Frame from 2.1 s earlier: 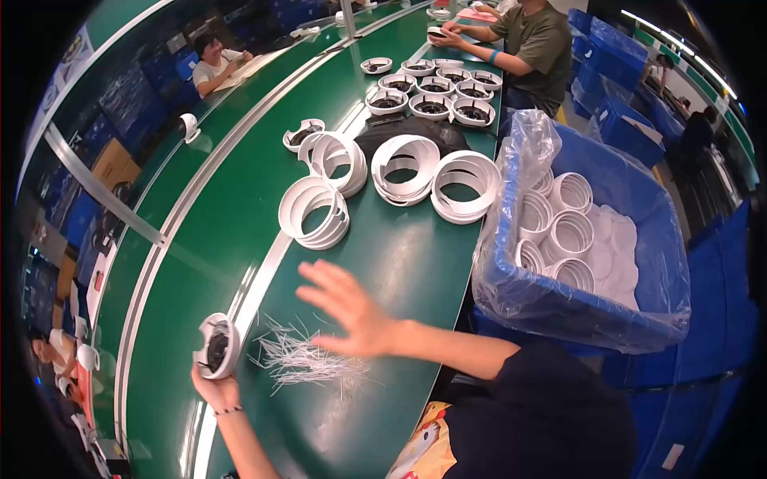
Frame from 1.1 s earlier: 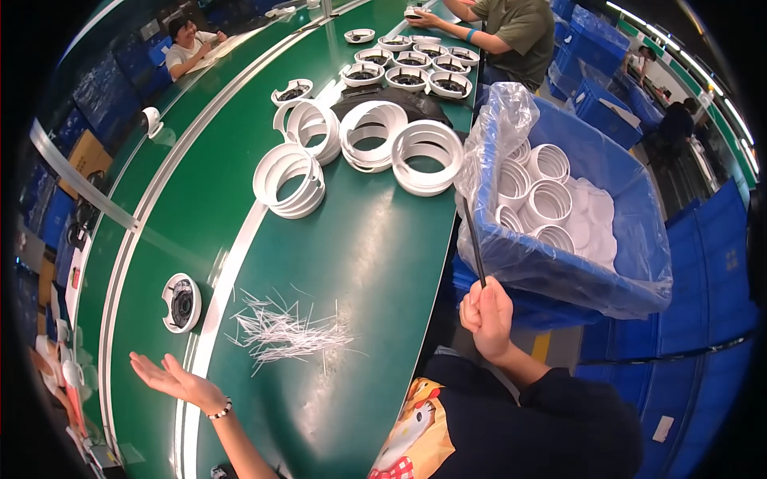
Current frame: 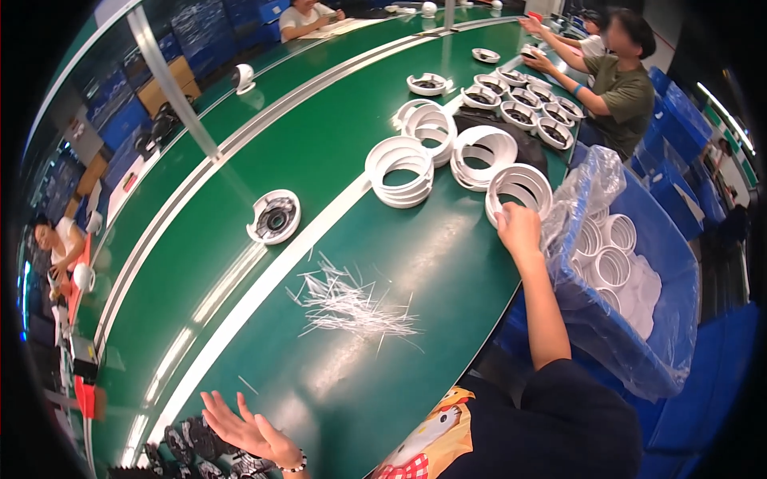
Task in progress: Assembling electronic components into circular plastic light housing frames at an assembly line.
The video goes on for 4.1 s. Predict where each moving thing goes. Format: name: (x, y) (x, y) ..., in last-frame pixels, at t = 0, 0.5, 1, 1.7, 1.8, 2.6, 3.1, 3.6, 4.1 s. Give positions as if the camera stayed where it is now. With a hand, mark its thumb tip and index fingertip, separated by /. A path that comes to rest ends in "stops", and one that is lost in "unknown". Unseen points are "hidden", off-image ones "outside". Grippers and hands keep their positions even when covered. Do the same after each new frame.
white plastic ring frame: (519, 195) (411, 167) (330, 316) (341, 418) (343, 416) (282, 406) (276, 418) (263, 403) (237, 293)
black disc with circuit board: hidden (244, 451) (257, 446) (287, 428) (287, 428) (299, 400) (283, 414) (270, 401) (236, 293)
left hand: (251, 416)/(202, 409) (275, 432)/(233, 424) (293, 448)/(274, 439) (288, 431)/(265, 424) (288, 430)/(269, 423) (273, 393)/(299, 366) (256, 405)/(293, 369) (271, 412)/(281, 370) (207, 297)/(224, 284)
right hand: (497, 215)/(507, 212) (389, 178)/(399, 171) (385, 341)/(372, 345) (390, 427)/(332, 374) (394, 432)/(334, 383) (334, 429)/(306, 347) (339, 433)/(289, 369) (312, 423)/(292, 350) (372, 244)/(374, 201)

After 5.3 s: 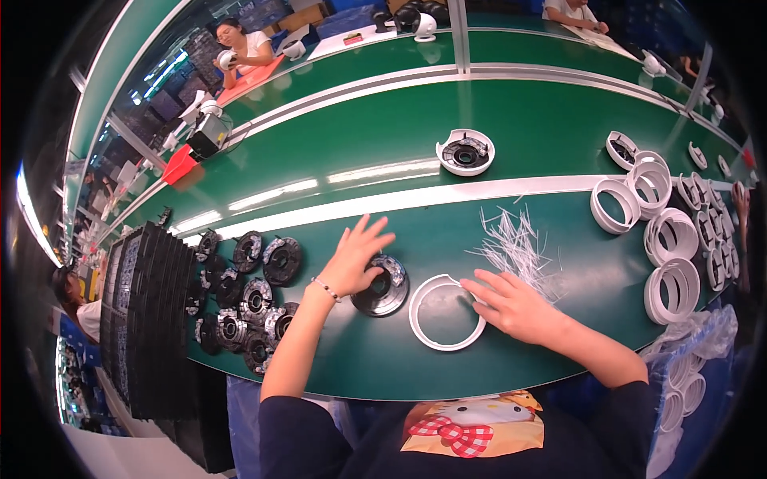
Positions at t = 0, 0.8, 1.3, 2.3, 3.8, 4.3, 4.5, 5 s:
white plastic ring frame: (447, 313) (458, 309) (423, 280) (428, 280) (422, 155) (480, 149) stops
black disc with circuit board: (379, 285) (393, 287) (422, 280) (412, 287) (422, 155) (480, 149) stops
left hand: (380, 270)/(391, 238) (375, 272)/(372, 271) (395, 272)/(404, 266) (379, 265)/(426, 262) (383, 150)/(396, 151) (350, 175)/(329, 155) (292, 204)/(288, 183) (290, 259)/(289, 236)
right hand: (493, 314)/(484, 303) (444, 353)/(465, 284) (417, 325)/(460, 249) (422, 336)/(454, 237) unknown

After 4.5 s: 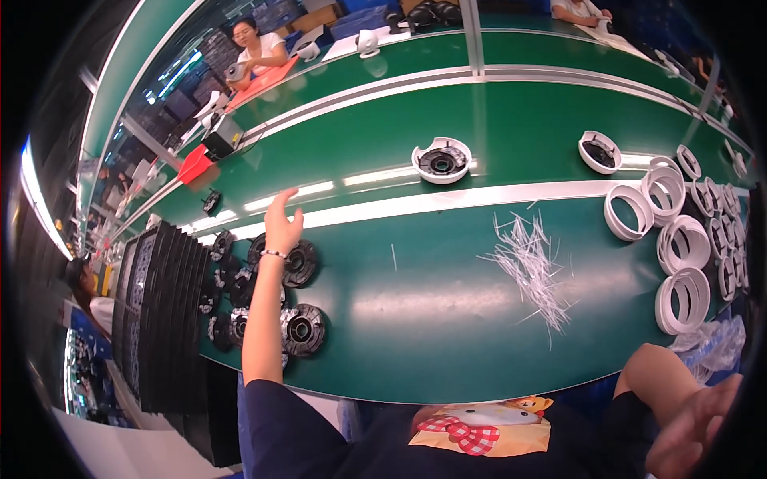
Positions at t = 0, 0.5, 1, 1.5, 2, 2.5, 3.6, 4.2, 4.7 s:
white plastic ring frame: (628, 212) (628, 212) (626, 207) (619, 206) (469, 307) (456, 310) (426, 298) (421, 306) (421, 297)
black disc with circuit board: (300, 263) (304, 263) (386, 255) (390, 263) (390, 249) (388, 252) (423, 295) (419, 303) (420, 296)
left hand: (303, 212)/(299, 191) (302, 265)/(301, 242) (367, 258)/(363, 234) (380, 265)/(379, 251) (389, 270)/(377, 245) (397, 278)/(380, 250) (388, 274)/(431, 266) (383, 284)/(428, 272) (396, 300)/(428, 268)

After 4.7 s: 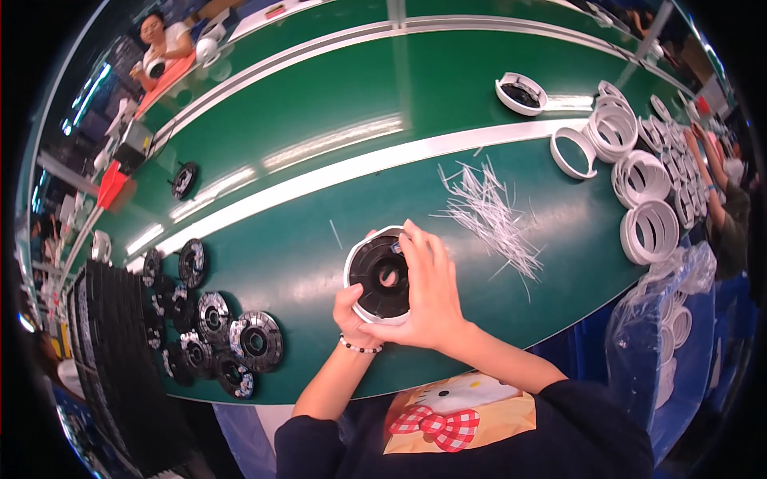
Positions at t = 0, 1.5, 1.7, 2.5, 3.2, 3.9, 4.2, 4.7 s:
white plastic ring frame: (385, 277) (551, 92) stops
black disc with circuit board: (386, 277) (551, 92) stops
white plastic ring frame: (573, 152) (430, 307) (414, 348) (442, 317) (430, 285) (412, 297) (440, 277) (416, 120)
black disc with circuit board: (254, 340) (255, 354) (264, 348) (341, 285) (420, 282) (410, 294) (438, 276) (420, 120)
left hand: (354, 285)/(380, 239) (257, 340)/(243, 313) (266, 326)/(245, 301) (312, 242)/(308, 233) (349, 239)/(387, 219) (327, 254)/(392, 233) (376, 259)/(403, 227) (321, 121)/(341, 117)
right hand: (372, 319)/(407, 234) (457, 304)/(472, 286) (430, 323)/(451, 303) (409, 310)/(432, 222) (402, 302)/(422, 203) (405, 321)/(401, 229) (403, 308)/(427, 217) (634, 219)/(648, 209)

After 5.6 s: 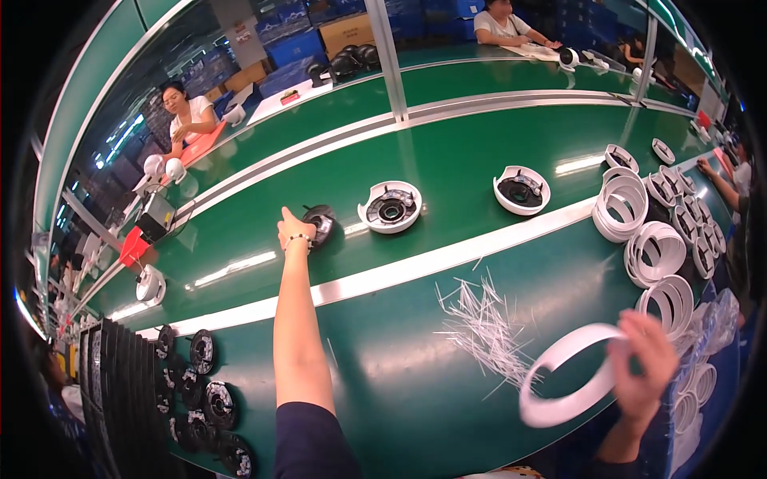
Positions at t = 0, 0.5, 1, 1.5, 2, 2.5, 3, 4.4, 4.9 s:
white plastic ring frame: (575, 375) (425, 423) (416, 381) (402, 365) (394, 376) (392, 383) (377, 375) (344, 216) (453, 184)
black disc with circuit board: (315, 226) (318, 272) (317, 354) (388, 395) (384, 394) (390, 393) (385, 389) (346, 217) (453, 184)
left hand: (307, 227)/(284, 208) (306, 263)/(309, 266) (335, 360)/(312, 341) (332, 368)/(394, 355) (346, 367)/(386, 353) (337, 372)/(389, 355) (360, 389)/(384, 353) (332, 210)/(348, 206) (286, 262)/(275, 246)
right hand: (618, 346)/(625, 324) (450, 420)/(447, 391) (404, 435)/(407, 350) (389, 424)/(416, 335) (388, 434)/(393, 354) (394, 433)/(391, 358) (387, 427)/(395, 350) (648, 301)/(672, 275) (677, 280)/(679, 271)

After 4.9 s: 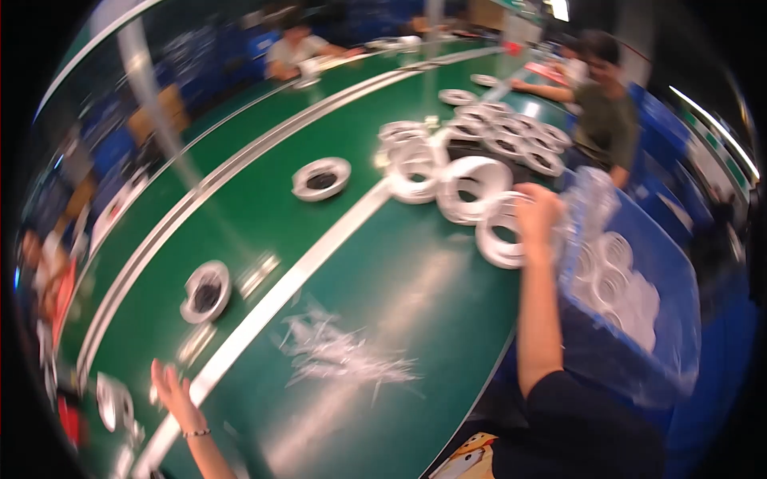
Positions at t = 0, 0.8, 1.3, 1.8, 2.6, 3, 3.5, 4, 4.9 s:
white plastic ring frame: (509, 228) (364, 454) (356, 453) (360, 451) (330, 444) (310, 439) (294, 415) (315, 437) (315, 448)
black disc with circuit board: outside outside outside (218, 478) (217, 459) (238, 421) (271, 432) (310, 443) (297, 456)
left hand: (167, 370)/(154, 360) outside outside outside (215, 468)/(188, 458) (224, 421)/(224, 416) (278, 424)/(281, 406) (285, 438)/(267, 421) (269, 455)/(295, 413)
right hand: (522, 199)/(520, 189) (353, 419)/(347, 413) (350, 420)/(344, 415) (356, 420)/(353, 415) outside/(321, 462) (345, 478)/(286, 411) (330, 477)/(287, 401) outside/(296, 404) outside/(302, 405)

